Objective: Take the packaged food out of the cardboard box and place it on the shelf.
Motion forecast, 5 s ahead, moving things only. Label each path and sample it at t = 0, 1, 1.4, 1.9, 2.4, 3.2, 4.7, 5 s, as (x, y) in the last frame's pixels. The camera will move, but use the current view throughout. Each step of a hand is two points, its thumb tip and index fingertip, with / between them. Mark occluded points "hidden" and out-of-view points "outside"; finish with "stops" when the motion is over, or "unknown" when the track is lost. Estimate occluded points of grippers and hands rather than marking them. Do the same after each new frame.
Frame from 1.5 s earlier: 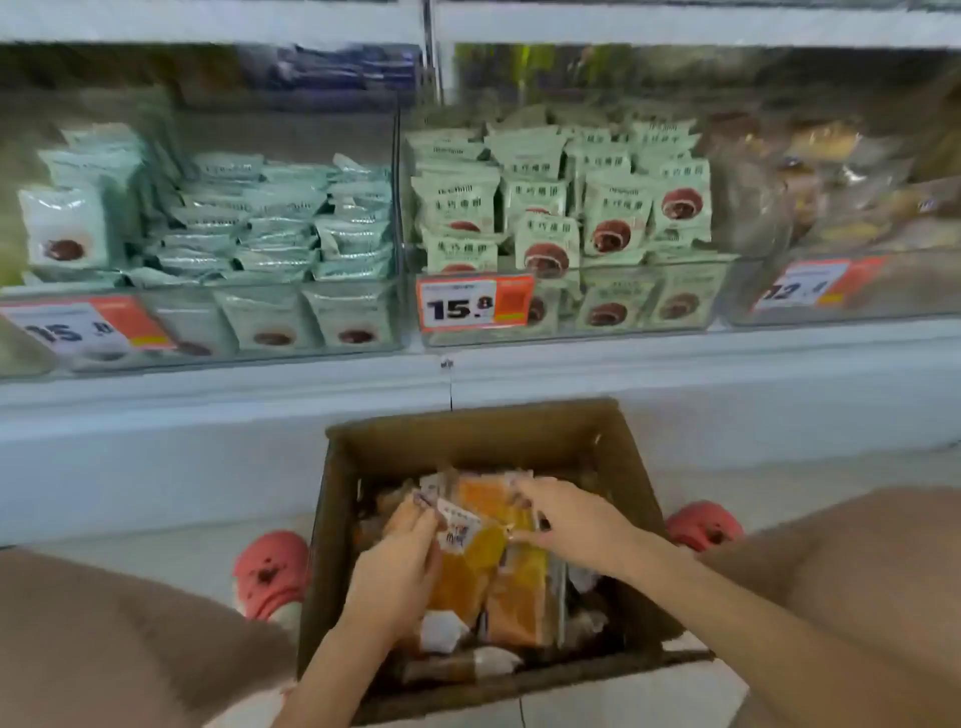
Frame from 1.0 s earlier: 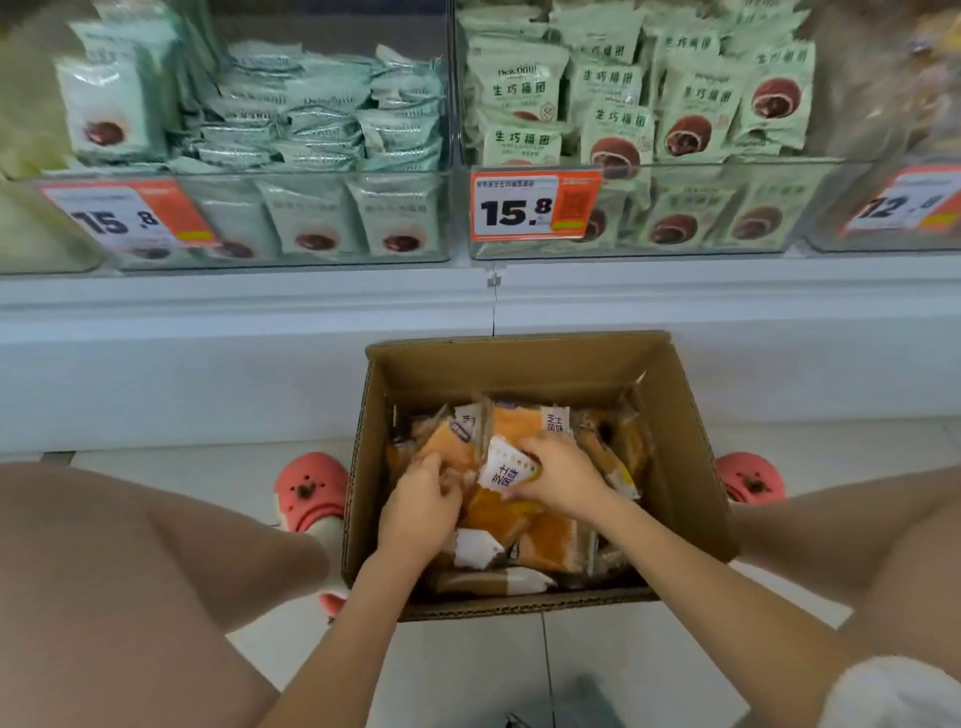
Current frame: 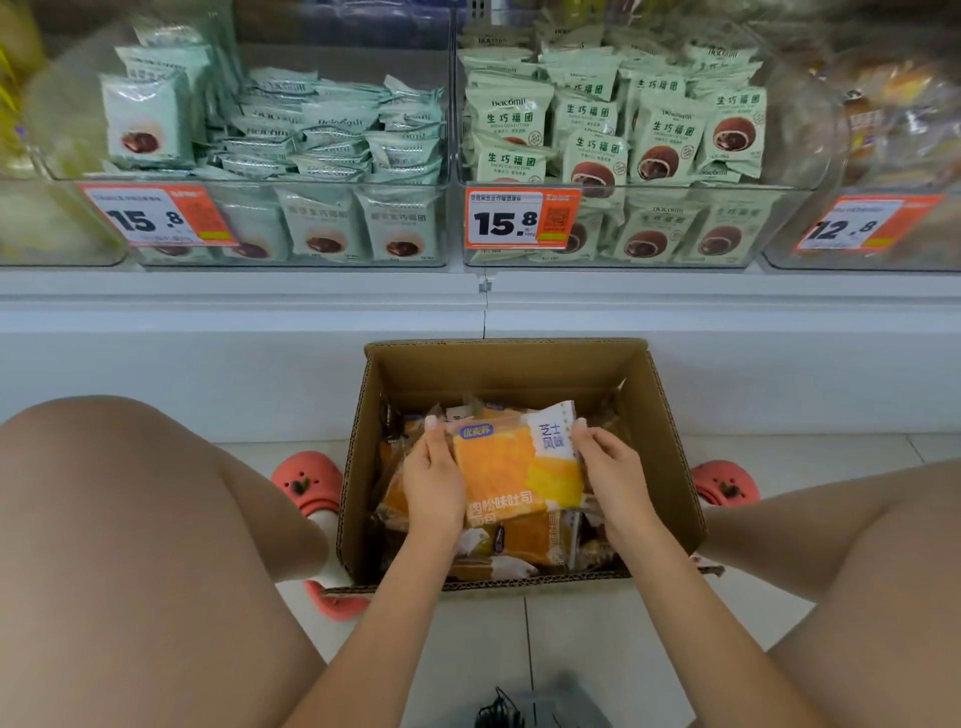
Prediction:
orange toast packet: (515, 464) (489, 425) (570, 212) outside outside outside stops
orange toast packet: hidden hidden hidden hidden hidden hidden (480, 480) (498, 434)
left hand: (427, 413)/(469, 431) (405, 415)/(429, 415) (462, 135)/(500, 148) outside outside outside (479, 451)/(479, 441) (429, 381)/(485, 394)
right hand: (575, 422)/(560, 435) (559, 431)/(558, 452) (619, 208)/(620, 190) outside outside outside (492, 457)/(491, 424) (538, 401)/(523, 401)

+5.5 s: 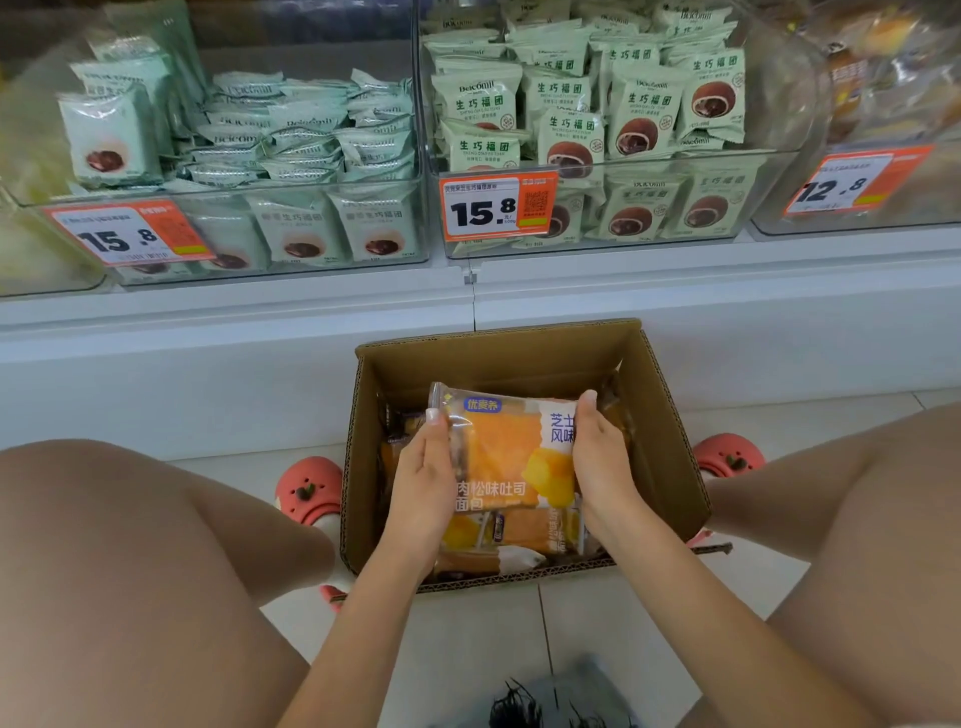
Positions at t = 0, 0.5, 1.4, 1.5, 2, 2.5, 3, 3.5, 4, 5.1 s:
orange toast packet: (508, 449) (497, 435) (516, 272) (595, 21) outside outside outside outside stops
orange toast packet: (532, 528) (532, 528) (532, 528) (532, 528) hidden hidden hidden hidden hidden (544, 488)
left hand: (434, 406)/(476, 443) (420, 401)/(464, 410) (395, 226)/(440, 276) (389, 17)/(437, 109) outside outside outside outside (490, 108)/(486, 13) (507, 489)/(491, 498)
right hand: (584, 393)/(547, 423) (595, 370)/(574, 412) (550, 263)/(564, 223) (629, 66)/(665, 1) outside outside outside outside outside (525, 492)/(540, 480)

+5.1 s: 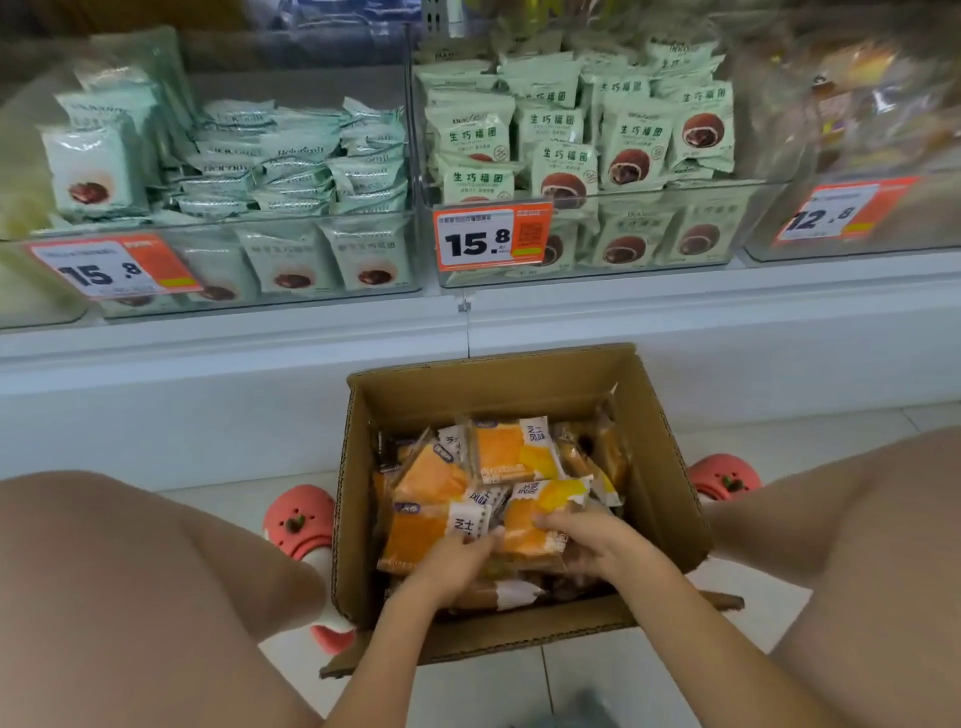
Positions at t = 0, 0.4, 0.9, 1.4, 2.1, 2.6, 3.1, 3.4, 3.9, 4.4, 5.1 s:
orange toast packet: (541, 518) (524, 474) (506, 482) (510, 466) outside outside outside outside stops
orange toast packet: hidden hidden hidden hidden hidden hidden hidden hidden (496, 572) (478, 573) (489, 470)
left hand: (503, 522)/(487, 530) (511, 515)/(497, 483) (426, 446)/(471, 460) (425, 440)/(462, 483) outside outside outside outside (467, 519)/(459, 485) (457, 547)/(453, 548) (480, 475)/(461, 449)
right hand: (522, 524)/(536, 509) (561, 442)/(553, 441) (561, 429)/(549, 445) (584, 410)/(567, 430) outside outside outside outside (544, 485)/(533, 468) (495, 576)/(492, 558) (511, 440)/(505, 425)

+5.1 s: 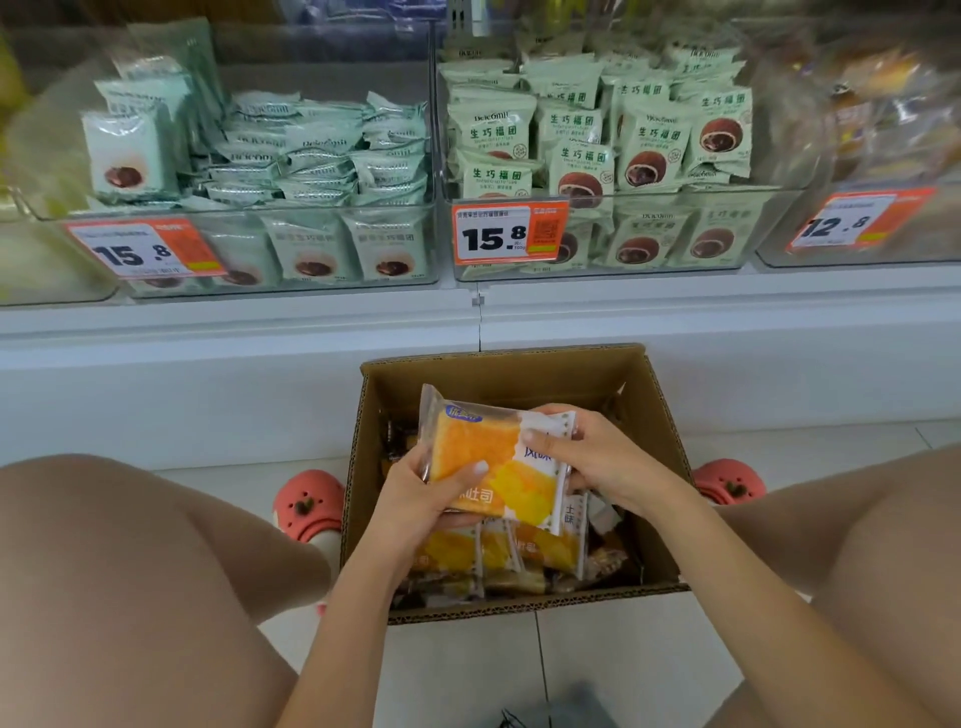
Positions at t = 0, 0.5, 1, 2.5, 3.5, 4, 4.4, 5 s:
orange toast packet: (497, 459) (594, 193) outside hidden hidden hidden outside hidden
orange toast packet: (550, 540) hidden hidden (548, 529) (555, 503) (521, 404) outside outside
left hand: (488, 465)/(470, 439) (469, 158)/(530, 200) outside (469, 519)/(471, 495) (543, 500)/(525, 484) (510, 421)/(498, 389) outside outside
right hand: (519, 432)/(514, 418) (632, 150)/(624, 141) outside (567, 513)/(561, 485) (565, 483)/(556, 464) (560, 386)/(546, 363) outside outside

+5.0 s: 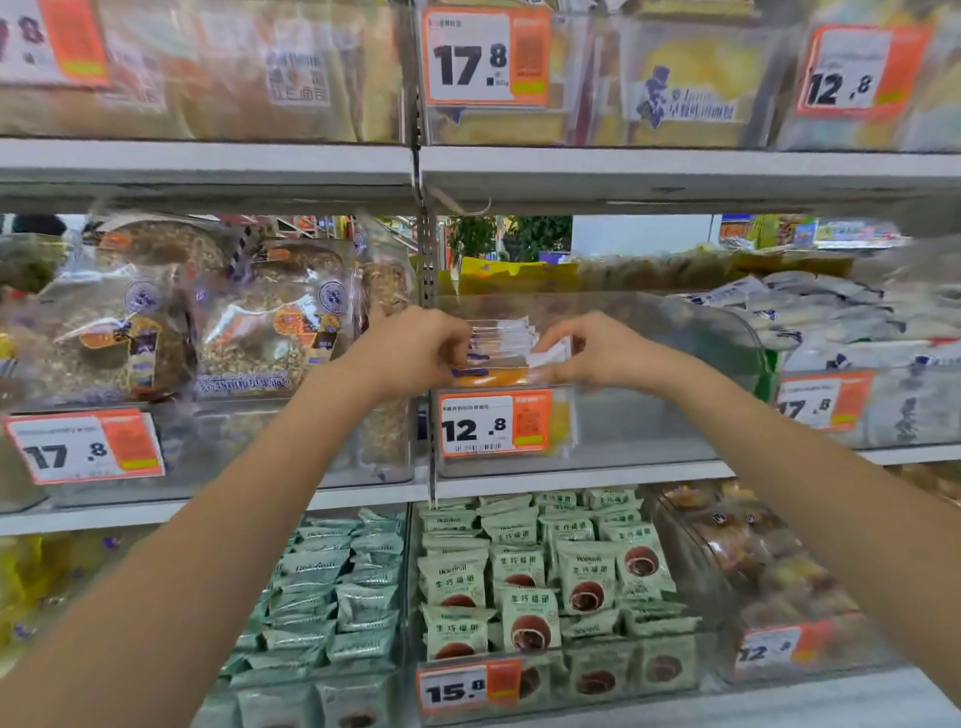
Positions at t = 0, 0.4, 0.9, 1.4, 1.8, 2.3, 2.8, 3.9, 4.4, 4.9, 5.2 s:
orange toast packet: (508, 383) (511, 415) (526, 420) stops
orange toast packet: hidden hidden hidden hidden hidden hidden outside outside outside (665, 289) (596, 317)
left hand: (451, 382)/(451, 368) (469, 360)/(480, 355) (554, 357)/(549, 337) (556, 371)/(569, 348) (558, 370)/(560, 359) (499, 710)/(507, 663) outside outside (474, 648)/(487, 700) (533, 349)/(511, 354) (528, 360)/(497, 387)
right hand: (530, 374)/(531, 351) (542, 368)/(542, 364) (573, 297)/(570, 325) (547, 278)/(556, 321) (533, 278)/(535, 321) (585, 569)/(578, 586) outside outside (602, 717)/(581, 654) (690, 277)/(701, 260) (602, 295)/(620, 278)

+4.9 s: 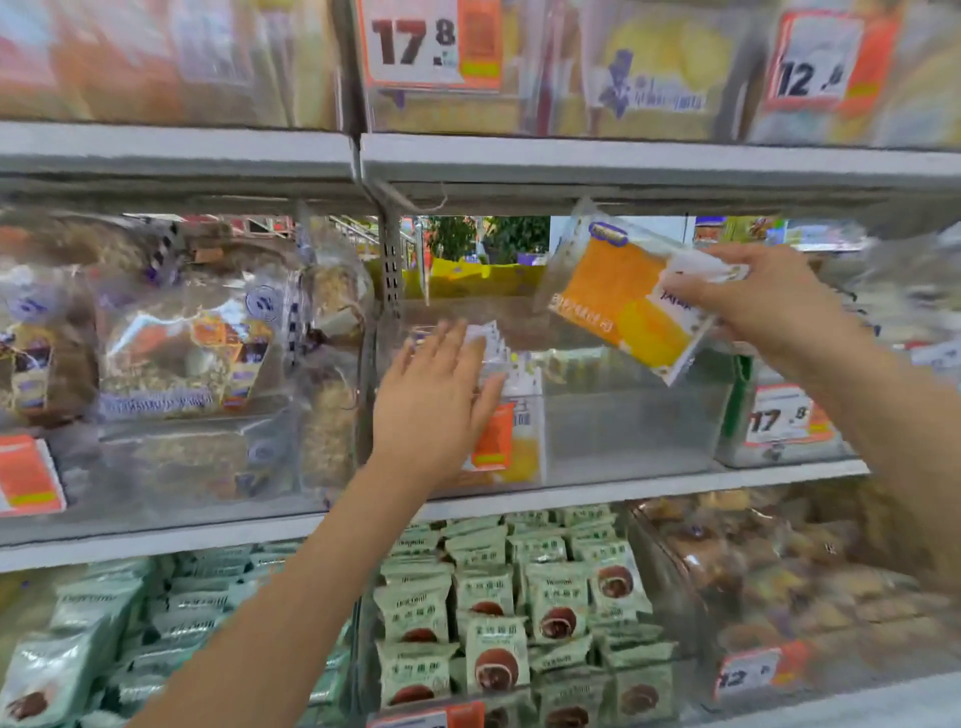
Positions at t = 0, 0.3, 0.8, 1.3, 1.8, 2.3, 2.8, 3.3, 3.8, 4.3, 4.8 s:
orange toast packet: (632, 294) (566, 324) (540, 350) (541, 357) (548, 360) (548, 360) (548, 360) (548, 360) (548, 360) (548, 360) hidden
orange toast packet: outside outside outside outside outside outside outside outside outside (590, 273) (563, 351)
left hand: (492, 361)/(471, 366) (487, 372)/(456, 401) (489, 370)/(458, 399) (489, 373)/(457, 404) (501, 427)/(505, 386) outside outside outside outside (460, 338)/(461, 292) (490, 371)/(469, 406)
right hand: (659, 281)/(671, 263) (571, 300)/(590, 282) (547, 342)/(560, 333) (536, 337)/(564, 344) (602, 333)/(600, 351) outside outside outside outside (599, 284)/(600, 227) (563, 353)/(547, 324)

